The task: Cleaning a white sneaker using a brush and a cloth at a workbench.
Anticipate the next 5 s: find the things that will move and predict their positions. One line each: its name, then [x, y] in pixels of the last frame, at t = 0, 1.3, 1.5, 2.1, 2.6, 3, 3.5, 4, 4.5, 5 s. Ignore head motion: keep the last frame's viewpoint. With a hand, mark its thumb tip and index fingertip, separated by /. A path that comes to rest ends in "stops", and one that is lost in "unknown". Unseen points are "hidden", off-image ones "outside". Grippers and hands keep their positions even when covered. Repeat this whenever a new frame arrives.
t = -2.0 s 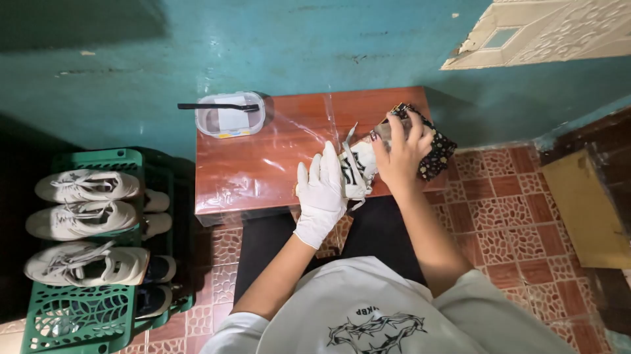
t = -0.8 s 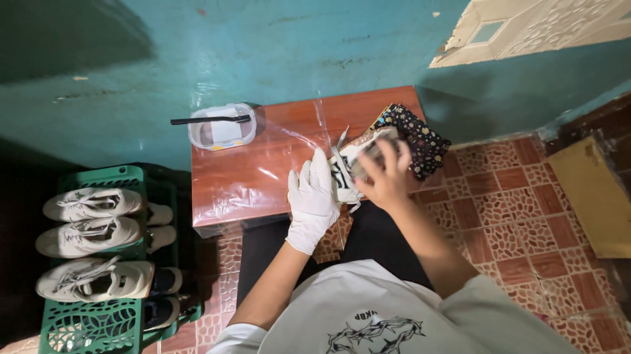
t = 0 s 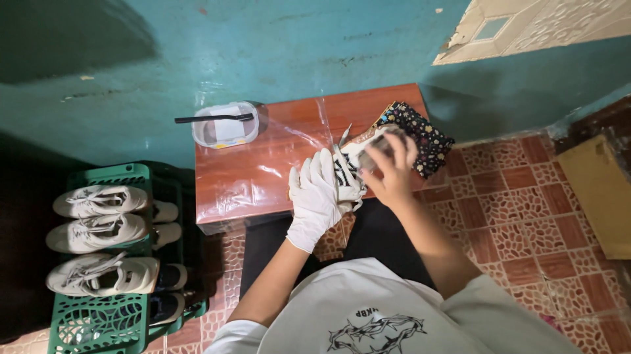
wooden shoe brush: [378, 149] [394, 132] [406, 122] [401, 127] [401, 125] [386, 138] [396, 124] [409, 127] [403, 143] [390, 152]
left hand: [351, 213]/[326, 152] [348, 205]/[323, 153] stops
right hand: [364, 168]/[367, 148] [387, 134]/[405, 123] [397, 125]/[414, 119] [394, 131]/[409, 124] [392, 129]/[407, 122] [380, 146]/[391, 134] [388, 127]/[400, 119] [402, 133]/[414, 125] [390, 153]/[422, 135] [369, 172]/[410, 140]

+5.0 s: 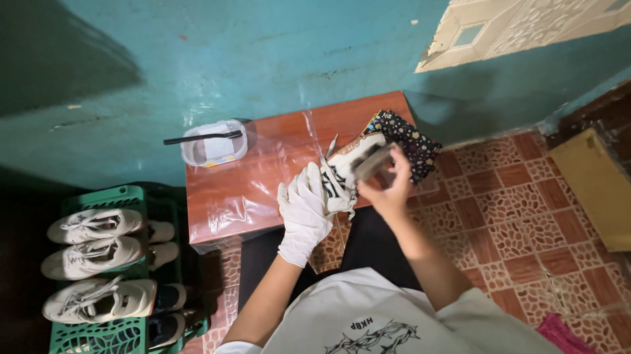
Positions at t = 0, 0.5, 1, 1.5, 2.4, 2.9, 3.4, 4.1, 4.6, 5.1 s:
white sneaker with brown sole: [337, 174] [337, 173] [336, 174] [336, 172] [325, 180] [326, 181] [326, 183] [331, 178] stops
wooden shoe brush: [375, 161] [378, 158] [386, 149] [374, 155] [330, 200] [348, 177] [346, 159] [361, 141] [347, 145] [367, 123]
left hand: [338, 213]/[312, 167] [339, 211]/[311, 166] [337, 209]/[310, 167] [335, 208]/[310, 166] [297, 234]/[265, 185] [286, 227]/[272, 192] [305, 230]/[277, 190] [325, 211]/[293, 171] stops
right hand: [355, 182]/[393, 148] [365, 173]/[400, 148] [370, 163]/[407, 141] [358, 172]/[393, 148] [319, 224]/[336, 194] [334, 198]/[363, 164] [328, 172]/[352, 143] [341, 160]/[367, 130] [333, 166]/[357, 126] [351, 141]/[385, 106]

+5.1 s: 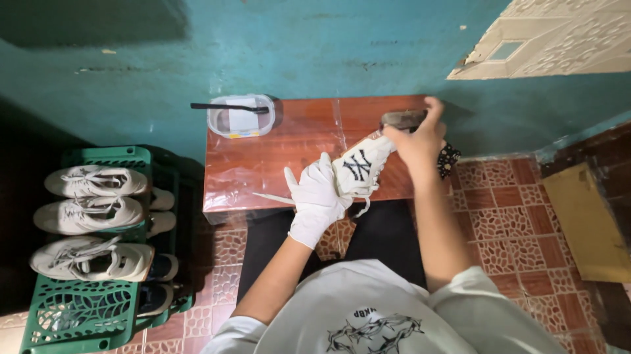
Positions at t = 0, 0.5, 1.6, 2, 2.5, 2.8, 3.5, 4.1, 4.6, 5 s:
wooden shoe brush: [405, 119] [386, 135] [418, 154] [420, 171] [416, 169] [421, 163] [409, 162] [420, 144] [412, 130] [404, 123]
left hand: [347, 200]/[323, 154] [347, 202]/[323, 156] [345, 197]/[347, 169] [344, 203]/[334, 177] [347, 219]/[328, 155] [348, 218]/[326, 157] [349, 217]/[326, 158] [344, 215]/[325, 155] stops
right hand: [386, 135]/[426, 105] [368, 148]/[402, 117] [402, 161]/[448, 142] [409, 179]/[448, 161] [403, 183]/[440, 153] [404, 177]/[439, 148] [398, 177]/[429, 143] [408, 148]/[438, 129] [398, 133]/[430, 116] [388, 128]/[417, 109]

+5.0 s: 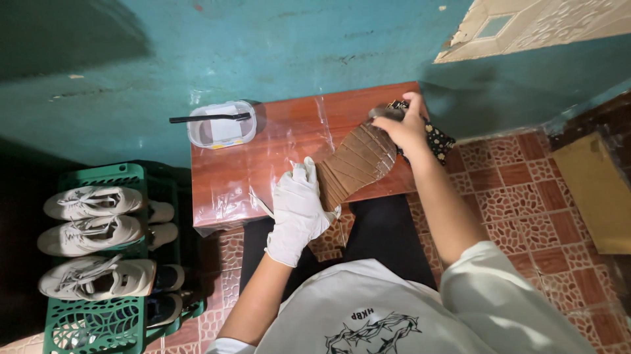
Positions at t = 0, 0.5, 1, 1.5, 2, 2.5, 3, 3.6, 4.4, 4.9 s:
wooden shoe brush: [388, 114] [379, 112] [371, 118] [377, 116] [353, 140] [351, 146] [362, 150] [403, 135] [398, 159] [397, 158]
right hand: [373, 122]/[402, 98] [365, 123]/[392, 94] [360, 136]/[384, 97] [363, 131]/[388, 97] [344, 159]/[357, 119] [341, 166]/[355, 124] [356, 160]/[365, 139] [391, 141]/[408, 127] [391, 166]/[405, 152] [392, 165]/[406, 151]

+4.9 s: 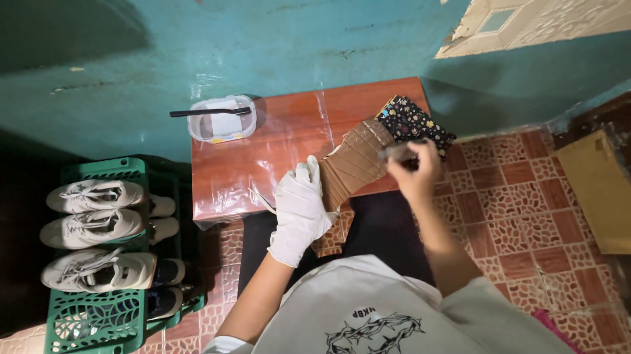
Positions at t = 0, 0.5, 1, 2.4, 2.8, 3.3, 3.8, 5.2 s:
wooden shoe brush: [398, 152] [377, 146] [363, 152] [374, 176] [370, 176] [376, 147] [374, 145] [406, 164]
right hand: [393, 160]/[407, 146] [369, 156]/[382, 139] [355, 167]/[369, 144] [363, 193]/[376, 173] [360, 195]/[374, 168] [364, 158]/[382, 134] [366, 158]/[384, 128] [396, 176]/[418, 149]

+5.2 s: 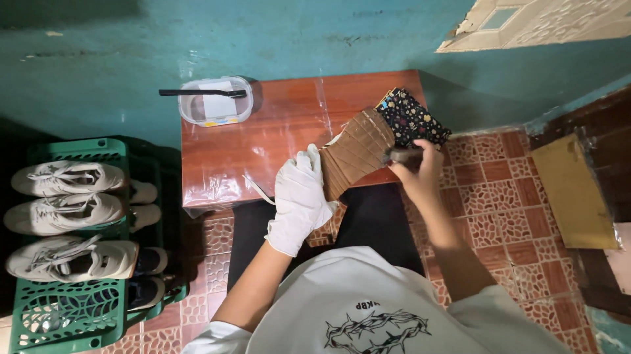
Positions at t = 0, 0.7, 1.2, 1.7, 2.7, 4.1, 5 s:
wooden shoe brush: [405, 155] [400, 148] [385, 157] [378, 162] [377, 126] [378, 117] [413, 146]
right hand: [394, 167]/[417, 142] [386, 163]/[410, 126] [371, 175]/[392, 130] [366, 181]/[385, 139] [361, 141]/[385, 99] [365, 130]/[386, 94] [397, 158]/[426, 125]

